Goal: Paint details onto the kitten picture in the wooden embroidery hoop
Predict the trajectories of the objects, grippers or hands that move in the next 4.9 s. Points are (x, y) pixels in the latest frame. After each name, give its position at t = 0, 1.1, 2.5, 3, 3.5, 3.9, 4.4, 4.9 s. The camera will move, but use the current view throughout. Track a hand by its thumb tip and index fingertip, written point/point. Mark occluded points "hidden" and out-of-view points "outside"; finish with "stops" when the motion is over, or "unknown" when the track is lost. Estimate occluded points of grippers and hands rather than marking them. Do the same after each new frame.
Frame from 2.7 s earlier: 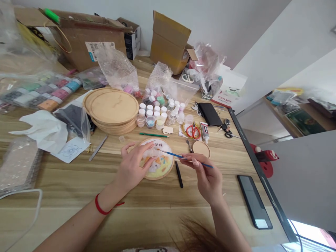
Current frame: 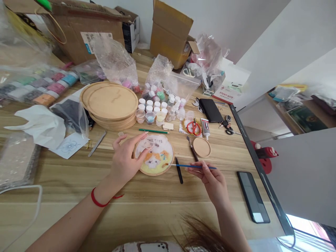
blue paintbrush: (191, 166) (189, 168) (183, 160) (191, 160) stops
small clear plastic cup: (145, 143) (146, 142) (156, 152) (147, 145) (146, 141) (146, 142) (147, 142) (155, 151)
left hand: (148, 146)/(146, 134) (149, 147)/(147, 135) (155, 155)/(158, 147) (150, 148)/(147, 136) (149, 147)/(144, 134) (149, 147)/(145, 134) (150, 147)/(146, 135) (157, 154)/(158, 144)
right hand: (204, 164)/(197, 164) (202, 165)/(196, 165) (190, 160)/(183, 161) (206, 156)/(198, 158) (203, 155)/(197, 159) (200, 154)/(195, 158) (203, 155)/(196, 159) (207, 160)/(199, 160)

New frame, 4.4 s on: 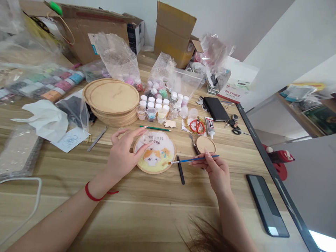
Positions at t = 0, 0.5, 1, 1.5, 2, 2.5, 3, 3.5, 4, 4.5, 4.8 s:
blue paintbrush: (194, 160) (193, 156) (188, 158) (199, 154) (199, 154) (200, 153) (196, 154) (184, 155) (196, 155) stops
small clear plastic cup: (146, 137) (155, 146) (162, 152) (146, 139) (143, 137) (144, 137) (155, 146) (157, 148) (144, 137) stops
left hand: (149, 143)/(144, 129) (156, 150)/(157, 138) (159, 156)/(165, 147) (150, 144)/(145, 131) (147, 141)/(142, 127) (147, 142)/(143, 128) (155, 150)/(156, 139) (158, 153)/(159, 141) (147, 141)/(144, 128) stops
right hand: (206, 152)/(199, 157) (211, 157)/(202, 157) (198, 155)/(190, 158) (215, 150)/(208, 152) (211, 150)/(204, 153) (211, 150)/(205, 153) (215, 155)/(205, 156) (200, 152)/(192, 155) (209, 149)/(203, 153) stops

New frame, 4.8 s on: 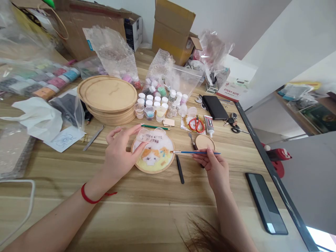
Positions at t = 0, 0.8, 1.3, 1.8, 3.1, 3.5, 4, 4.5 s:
blue paintbrush: (195, 153) (197, 151) (197, 152) (198, 153) (195, 153) (186, 157) (197, 152) (194, 158)
small clear plastic cup: (143, 135) (144, 135) (144, 136) (145, 136) (153, 144) (158, 149) (145, 138) (144, 136)
left hand: (146, 141)/(141, 127) (147, 141)/(142, 127) (148, 141)/(142, 127) (147, 142)/(142, 127) (154, 150)/(155, 137) (155, 153)/(160, 143) (148, 144)/(145, 129) (147, 142)/(142, 127)
right hand: (207, 147)/(201, 152) (209, 147)/(203, 151) (210, 147)/(203, 151) (210, 149)/(203, 153) (214, 155)/(205, 156) (197, 152)/(188, 156) (213, 148)/(207, 151) (205, 150)/(200, 155)

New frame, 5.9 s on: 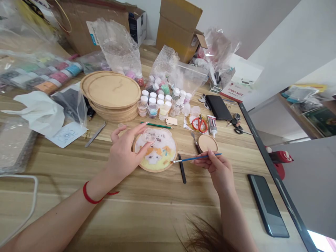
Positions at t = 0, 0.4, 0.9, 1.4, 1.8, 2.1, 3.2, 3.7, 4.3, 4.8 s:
blue paintbrush: (196, 158) (196, 158) (197, 157) (198, 156) (200, 156) (200, 155) (182, 150) (198, 155) stops
small clear plastic cup: (148, 135) (148, 135) (148, 135) (148, 135) (148, 135) (148, 135) (158, 143) (148, 135) stops
left hand: (150, 140)/(147, 124) (150, 141)/(147, 124) (150, 141)/(147, 125) (150, 140)/(147, 126) (150, 140)/(148, 124) (150, 140)/(148, 125) (159, 148)/(157, 136) (151, 140)/(147, 126) stops
right hand: (208, 151)/(203, 155) (208, 150)/(203, 155) (209, 149)/(203, 155) (210, 149)/(204, 154) (212, 148)/(205, 153) (212, 148)/(206, 153) (199, 146)/(190, 150) (212, 150)/(205, 154) (208, 149)/(202, 154) (207, 148)/(201, 154)

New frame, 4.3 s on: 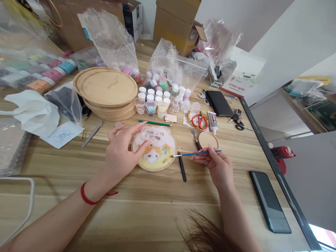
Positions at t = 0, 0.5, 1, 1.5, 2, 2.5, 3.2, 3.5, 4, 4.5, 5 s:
blue paintbrush: (196, 153) (196, 153) (197, 153) (199, 153) (195, 155) (196, 154) (199, 151) (198, 152) (197, 152) (199, 152) (201, 149)
right hand: (208, 147)/(202, 152) (207, 145)/(202, 151) (209, 145)/(203, 151) (212, 145)/(205, 151) (206, 146)/(201, 152) (208, 147)/(202, 151) (212, 147)/(206, 148) (211, 147)/(205, 148) (210, 147)/(204, 148) (212, 146)/(206, 147) (217, 144)/(211, 147)

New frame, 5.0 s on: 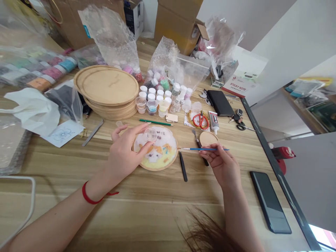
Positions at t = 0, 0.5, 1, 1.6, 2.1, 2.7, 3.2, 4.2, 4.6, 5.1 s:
blue paintbrush: (203, 149) (189, 158) (186, 147) (198, 154) (196, 155) (197, 154) stops
small clear plastic cup: (150, 134) (158, 143) (155, 141) (149, 133) stops
left hand: (151, 140)/(148, 125) (158, 148)/(160, 137) (157, 146)/(155, 133) (151, 140)/(146, 125) stops
right hand: (218, 144)/(212, 147) (194, 166)/(187, 163) (206, 144)/(196, 148) (213, 147)/(205, 151) (209, 147)/(202, 152) (209, 147)/(203, 152) stops

